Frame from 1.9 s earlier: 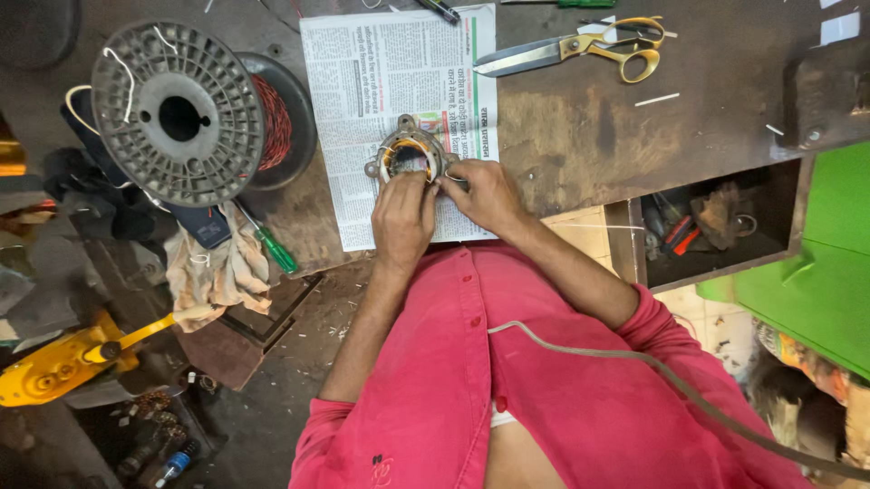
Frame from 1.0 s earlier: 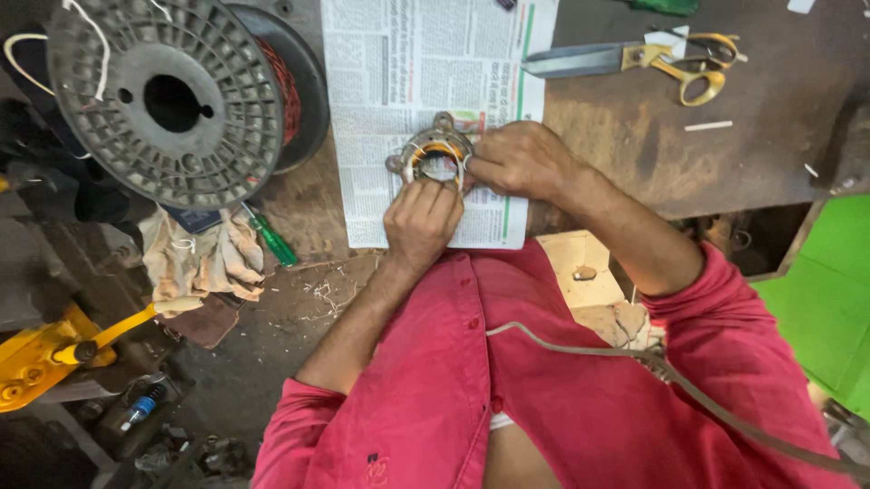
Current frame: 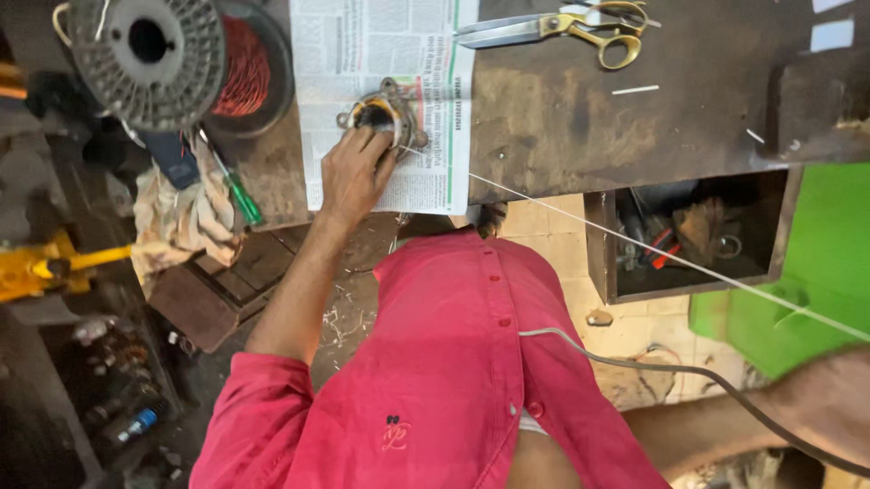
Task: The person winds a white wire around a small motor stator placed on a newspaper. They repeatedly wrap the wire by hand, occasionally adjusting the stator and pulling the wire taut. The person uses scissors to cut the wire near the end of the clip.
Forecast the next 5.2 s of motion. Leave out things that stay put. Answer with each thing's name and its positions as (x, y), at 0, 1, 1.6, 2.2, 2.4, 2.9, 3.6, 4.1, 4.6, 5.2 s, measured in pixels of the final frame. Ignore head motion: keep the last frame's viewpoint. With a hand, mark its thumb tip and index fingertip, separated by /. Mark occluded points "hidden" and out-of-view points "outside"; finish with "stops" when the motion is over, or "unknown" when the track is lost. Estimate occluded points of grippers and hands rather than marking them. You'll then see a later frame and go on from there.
small motor stator with copper coils: (379, 124) (423, 127) (436, 120) (436, 124) stops
white binding wire: (639, 244) (481, 188) (503, 159) (509, 181) (497, 175) (503, 168) (519, 146) (530, 155) (434, 134) (428, 128)
left hand: (393, 151)/(389, 140) (437, 158)/(425, 136) (444, 158)/(437, 143) (437, 159)/(436, 147) (436, 157)/(435, 148) (444, 158)/(437, 149) (447, 159)/(439, 143) (447, 162)/(439, 147) (445, 159)/(433, 144) (447, 164)/(437, 151)
right hand: outside (508, 198)/(510, 188) (516, 160)/(520, 148) (487, 178)/(494, 175) (478, 171)/(484, 170) (487, 165)/(496, 150) (529, 148)/(534, 103) (536, 154)/(528, 148) (444, 153)/(426, 126) (441, 134)/(435, 132)

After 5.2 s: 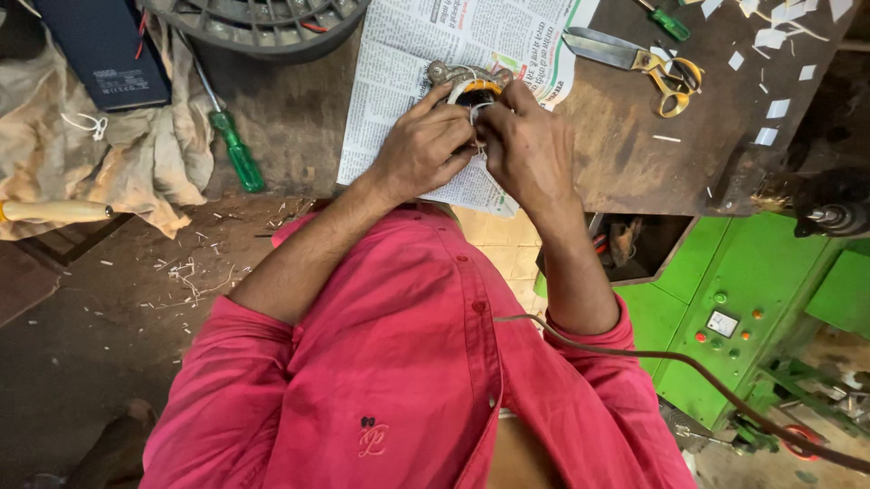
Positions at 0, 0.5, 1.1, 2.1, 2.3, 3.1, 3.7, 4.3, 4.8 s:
small motor stator with copper coils: (473, 109) (473, 111) (478, 111) (478, 110) (477, 107) (482, 102) (477, 99) (486, 105) (488, 118)
white binding wire: (477, 114) (496, 120) (553, 245) (524, 164) (499, 155) (491, 153) (503, 158) (524, 137) (585, 268)
left hand: (470, 152)/(469, 137) (470, 154)/(467, 137) (477, 154)/(474, 142) (474, 154)/(470, 142) (474, 149)/(474, 139) (475, 137)/(476, 141) (488, 142)/(485, 123) (489, 141)/(482, 143) (485, 160)/(479, 155)
right hand: (490, 126)/(485, 122) (560, 127)/(565, 126) (633, 311)/(633, 314) (581, 176)/(557, 172) (507, 159)/(506, 155) (487, 158)/(498, 185) (488, 145)/(503, 169) (507, 147)/(522, 140) (699, 401)/(709, 353)

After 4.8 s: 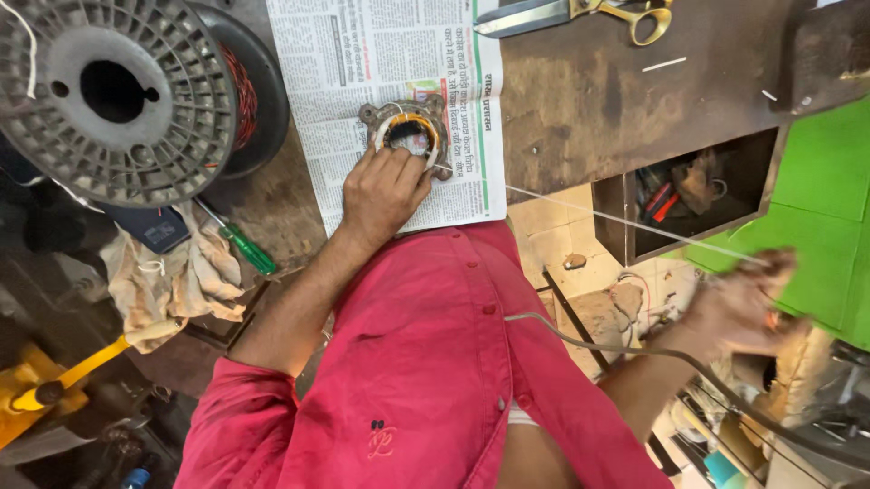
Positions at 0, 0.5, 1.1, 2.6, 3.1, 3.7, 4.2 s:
small motor stator with copper coils: (406, 139) (406, 135) (412, 139) (411, 121) (409, 117) (406, 129) (404, 135)
white binding wire: (612, 219) (594, 220) (557, 197) (464, 148) (446, 142) (510, 153) (418, 153)
left hand: (426, 174)/(414, 173) (427, 170)/(414, 167) (429, 176)/(420, 157) (422, 161)/(427, 150) (425, 163)/(424, 146) (424, 166)/(425, 140) (419, 171)/(415, 153)
right hand: (819, 315)/(802, 253) (861, 328)/(837, 297) (649, 197)/(650, 195) (463, 158)/(468, 148) (449, 148)/(447, 140) (516, 139)/(513, 113) (432, 158)/(421, 145)

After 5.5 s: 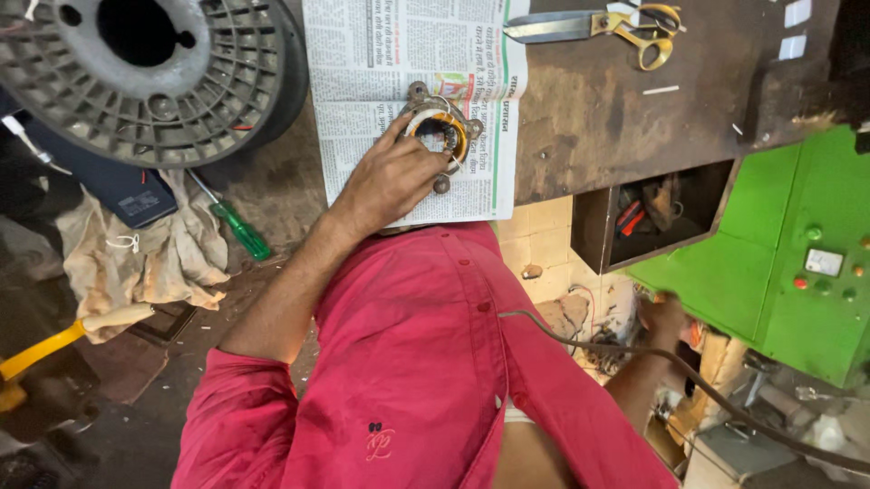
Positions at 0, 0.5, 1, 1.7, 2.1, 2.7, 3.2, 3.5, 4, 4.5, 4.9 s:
small motor stator with copper coils: (438, 136) (436, 126) (438, 125) (438, 130) (441, 124) (434, 124) (432, 115) (433, 118) (441, 118) (439, 126) (449, 126)
white binding wire: (557, 238) (458, 152) (458, 158) (463, 183) (457, 158) (459, 165) (456, 158) (470, 154) (493, 132) (507, 139) (584, 233)
left hand: (440, 183)/(446, 165) (429, 173)/(441, 169) (433, 173)/(446, 165) (430, 168)/(445, 156) (434, 165)/(449, 151) (444, 163)/(447, 149) (436, 156)/(448, 142) (451, 158)/(449, 134) (453, 149)/(452, 139) (452, 158)/(450, 150) (460, 162)/(453, 156)
right hand: (649, 273)/(668, 269) (470, 149)/(454, 130) (478, 154)/(467, 143) (460, 196)/(462, 190) (471, 162)/(468, 164) (458, 171)/(453, 181) (449, 165)/(454, 183) (459, 156)/(467, 160) (470, 143)/(493, 131) (522, 157)/(532, 114) (822, 383)/(815, 316)

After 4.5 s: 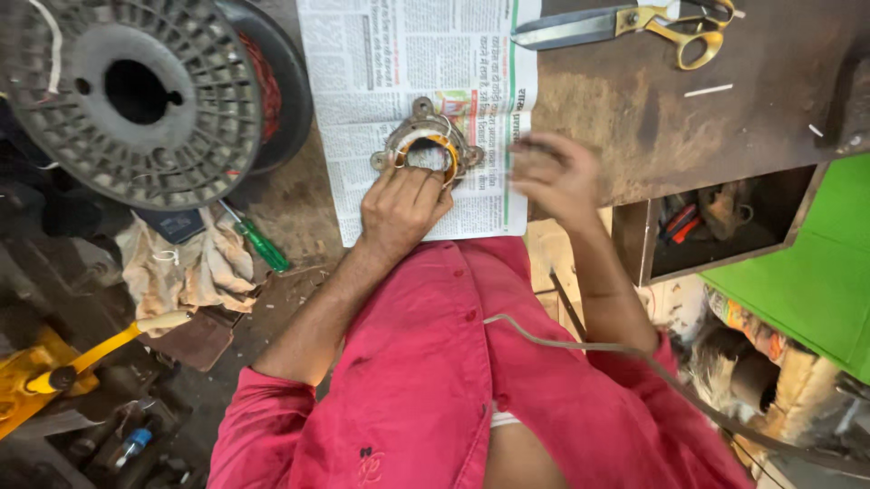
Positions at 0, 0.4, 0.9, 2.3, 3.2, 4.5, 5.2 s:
small motor stator with copper coils: (426, 155) (434, 154) (431, 151) (440, 142) (439, 153) stops
white binding wire: (496, 160) (609, 245) (544, 205) (486, 163) (538, 177) (435, 153) (442, 150)
left hand: (442, 184)/(437, 178) (450, 187)/(441, 183) (445, 187)/(434, 184) (459, 175)/(453, 169) (458, 181)/(455, 168) (466, 181)/(456, 176) (468, 181)/(459, 170)
right hand: (512, 178)/(521, 133) outside (601, 228)/(595, 205) (488, 174)/(490, 163) (564, 177)/(544, 162) (461, 155)/(433, 147) (467, 154)/(464, 150)

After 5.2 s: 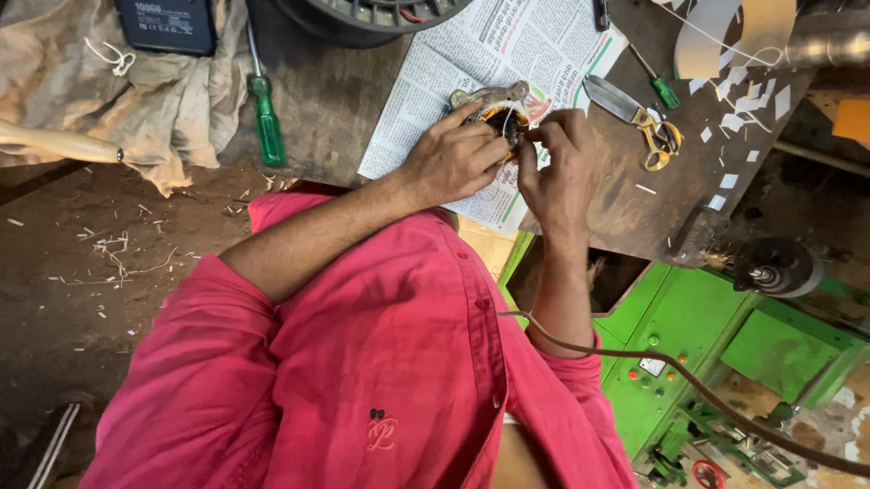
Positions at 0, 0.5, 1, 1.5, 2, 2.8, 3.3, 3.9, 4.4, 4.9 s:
small motor stator with copper coils: (498, 122) (495, 128) (494, 133) (500, 129) (500, 133) (502, 134) (507, 136) (511, 140) (529, 146) (524, 155)
white binding wire: (508, 122) (509, 121) (509, 134) (544, 272) (481, 221) (492, 184) (490, 171) (530, 165) (553, 185) (533, 177)
left hand: (494, 164)/(501, 150) (495, 167)/(496, 151) (491, 169)/(490, 159) (495, 171)/(495, 164) (495, 178)/(501, 169) (493, 175)/(502, 170) (496, 180)/(505, 171) (507, 176)/(509, 168) (505, 177)/(503, 175) (501, 185)/(494, 178)
right hand: (524, 142)/(531, 138) (570, 151)/(577, 154) (680, 164)/(676, 172) (580, 361)/(582, 372) (482, 200)/(492, 191) (496, 191)/(488, 211) (489, 174)/(484, 201) (515, 175)/(541, 179) (551, 196)/(557, 171) (529, 196)/(533, 181)

